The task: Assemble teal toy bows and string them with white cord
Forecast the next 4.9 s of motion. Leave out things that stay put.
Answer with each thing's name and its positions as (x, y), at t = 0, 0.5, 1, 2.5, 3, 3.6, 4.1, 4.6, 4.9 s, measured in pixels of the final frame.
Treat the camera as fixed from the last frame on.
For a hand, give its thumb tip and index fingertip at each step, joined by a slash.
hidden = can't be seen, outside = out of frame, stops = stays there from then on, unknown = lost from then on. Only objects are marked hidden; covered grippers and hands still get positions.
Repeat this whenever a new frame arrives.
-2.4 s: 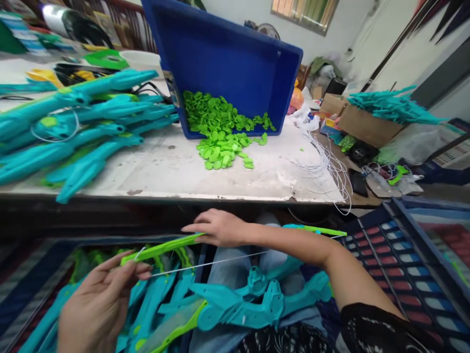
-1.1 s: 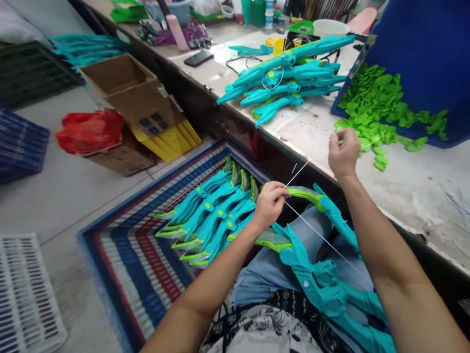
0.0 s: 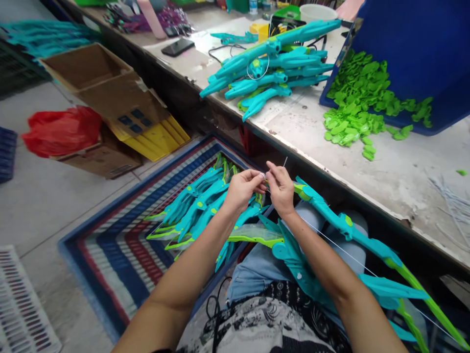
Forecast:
teal and green toy bow: (354, 231) (354, 230) (357, 234) (341, 218) (331, 218) (192, 175) (217, 204) (238, 227) (238, 227)
teal and green toy bow: (321, 262) (321, 262) (321, 262) (321, 262) (321, 262) (321, 262) (320, 259) (331, 224) (329, 220)
teal and green toy bow: (323, 284) (323, 284) (323, 284) (323, 284) (323, 284) (329, 293) (323, 288) stops
white cord: (345, 252) (345, 253) (349, 257) (338, 233) (348, 236) (192, 136) hidden hidden hidden
left hand: (270, 174)/(264, 176) (271, 170)/(266, 175) (271, 176)/(266, 177) (313, 207)/(319, 201) (328, 218)/(327, 213) (211, 193)/(204, 171) unknown
right hand: (268, 174)/(262, 167) (266, 183)/(265, 184) (270, 175)/(262, 173) (354, 234)/(347, 214) (365, 257)/(364, 244) (334, 286)/(337, 268) (320, 290)/(325, 259) (332, 234)/(337, 223) (350, 210)/(346, 205)

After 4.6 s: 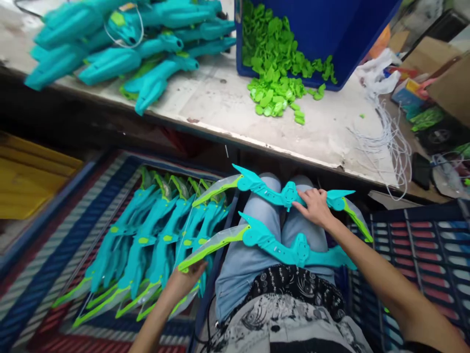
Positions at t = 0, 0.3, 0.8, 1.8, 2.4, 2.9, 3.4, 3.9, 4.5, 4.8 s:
teal and green toy bow: (300, 251) (299, 251) (285, 242) stops
small green plastic cap: hidden (303, 119) (304, 130) (296, 189) (294, 189) hidden hidden hidden hidden (294, 191)
small green plastic cap: hidden hidden hidden (302, 114) (302, 114) (301, 123) (306, 158) (296, 197) (297, 189) hidden
left hand: (217, 262)/(212, 273) (289, 269)/(292, 248) (281, 230)/(281, 213) (301, 180)/(295, 186) (294, 187)/(292, 185) (289, 198)/(294, 189) (302, 193)/(294, 196) (301, 198)/(293, 197) (290, 201)/(297, 193) (288, 221)/(292, 210)
right hand: (293, 203)/(295, 192) (300, 176)/(296, 173) (310, 126)/(304, 130) (293, 197)/(291, 193) (290, 188)/(290, 178) (305, 127)/(301, 129) (305, 166)/(302, 161) (295, 205)/(294, 200) (305, 189)/(298, 182) (299, 116)/(296, 109)

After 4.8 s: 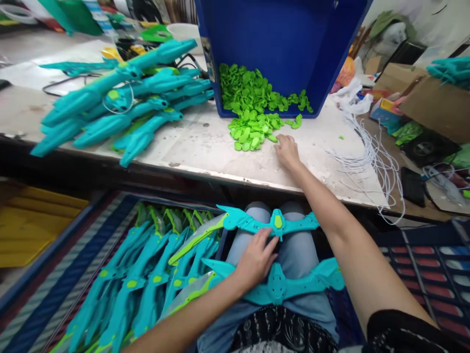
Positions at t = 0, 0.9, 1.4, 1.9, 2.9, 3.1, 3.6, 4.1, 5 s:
teal and green toy bow: (277, 283) (281, 261) (279, 266) (277, 263) (288, 293) (283, 282) stops
small green plastic cap: (273, 138) (300, 192) (280, 265) (278, 264) hidden hidden hidden hidden hidden
small green plastic cap: hidden hidden hidden hidden (250, 153) (255, 151) (282, 163) (285, 289) (285, 292)
left hand: (273, 255)/(278, 241) (280, 263)/(279, 261) (286, 255)/(275, 260) (283, 259)/(276, 255) (288, 306)/(285, 290) (287, 291)/(278, 282) (291, 281)/(280, 277) (291, 275)/(283, 280) (292, 278)/(281, 283)
right hand: (276, 146)/(273, 140) (297, 201)/(296, 196) (281, 273)/(278, 267) (279, 267)/(277, 249) (249, 153)/(253, 151) (252, 153)/(254, 149) (281, 169)/(281, 162) (288, 299)/(281, 288) (285, 299)/(283, 281)

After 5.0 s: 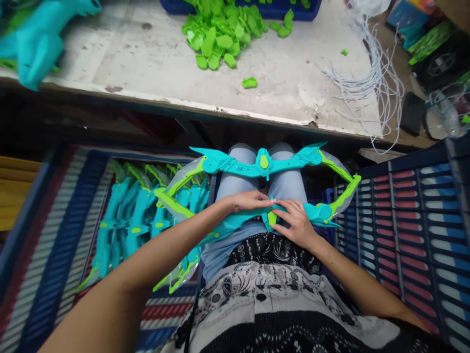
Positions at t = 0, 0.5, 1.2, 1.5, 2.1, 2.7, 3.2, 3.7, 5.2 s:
teal and green toy bow: (264, 163) (264, 163) (264, 163) (264, 163) (258, 162) (258, 163) (252, 163) stops
teal and green toy bow: (272, 215) (270, 211) (267, 212) (266, 198) (262, 208) (262, 208) (261, 202) (251, 204) (253, 207)
small green plastic cap: (264, 161) (264, 161) (264, 161) (264, 161) (258, 160) (257, 161) (252, 161) stops
small green plastic cap: hidden hidden hidden (267, 196) hidden hidden (276, 203) (259, 204) (253, 207)
white cord: hidden hidden hidden hidden (353, 153) (339, 163) (357, 182) (343, 181) (267, 232)
left hand: (278, 206)/(268, 213) (275, 219)/(269, 212) (274, 222)/(267, 213) (258, 211)/(277, 205) (307, 183)/(317, 172) (368, 171)/(370, 176) (378, 202)/(377, 203) (338, 233)/(343, 232) (241, 216)/(238, 212)
right hand: (271, 224)/(269, 211) (267, 222)/(268, 197) (264, 227)/(265, 196) (318, 180)/(312, 171) (370, 172)/(363, 169) (378, 193)/(360, 192) (368, 229)/(360, 228) (361, 236)/(354, 233) (357, 122)/(351, 124)

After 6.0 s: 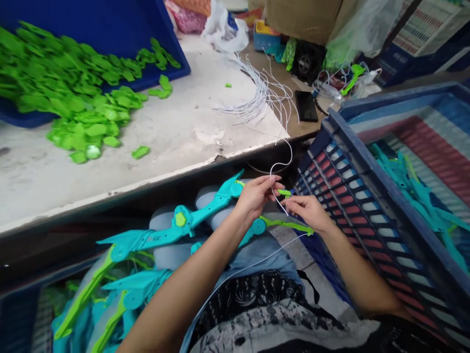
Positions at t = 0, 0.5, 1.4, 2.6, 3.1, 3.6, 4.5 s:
teal and green toy bow: (181, 221) (182, 221) (181, 221) (196, 215) (200, 212) (196, 212) (169, 229)
white cord: (278, 167) (293, 165) (300, 163) (177, 255) (116, 275) (112, 267) (104, 272)
left hand: (277, 177)/(280, 178) (287, 182)/(290, 181) (285, 198)/(289, 200) (30, 321)/(67, 303) outside outside outside
right hand: (283, 201)/(279, 204) (287, 202)/(288, 206) (289, 194)/(287, 196) (165, 245)/(142, 237) (177, 229)/(160, 226) (176, 229)/(160, 226) (170, 235)/(157, 232)

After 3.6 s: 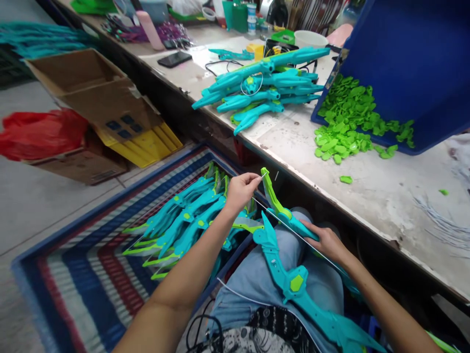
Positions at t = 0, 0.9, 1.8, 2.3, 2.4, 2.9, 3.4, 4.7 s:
teal and green toy bow: (317, 238) (316, 240) (309, 251) (312, 248) (311, 245) (320, 255) (326, 258) (317, 250)
white cord: (275, 306) (275, 306) (275, 306) (275, 306) (275, 306) (275, 306) (275, 306) (263, 301)
white cord: (312, 246) (310, 245) (265, 172) (300, 226) (309, 239) (319, 259) (330, 248) (338, 240)
left hand: (262, 177)/(261, 181) (271, 176)/(263, 172) (254, 187)/(257, 188) (258, 172)/(258, 172) (258, 169)/(260, 169) (259, 176)/(258, 177) (260, 172)/(261, 173) (212, 272)/(214, 277)
right hand: (307, 238)/(298, 221) (304, 239)/(298, 224) (291, 141)/(291, 145) (263, 180)/(264, 183) (263, 174)/(264, 177) (259, 174)/(251, 172) (263, 171)/(257, 170) (239, 223)/(236, 216)

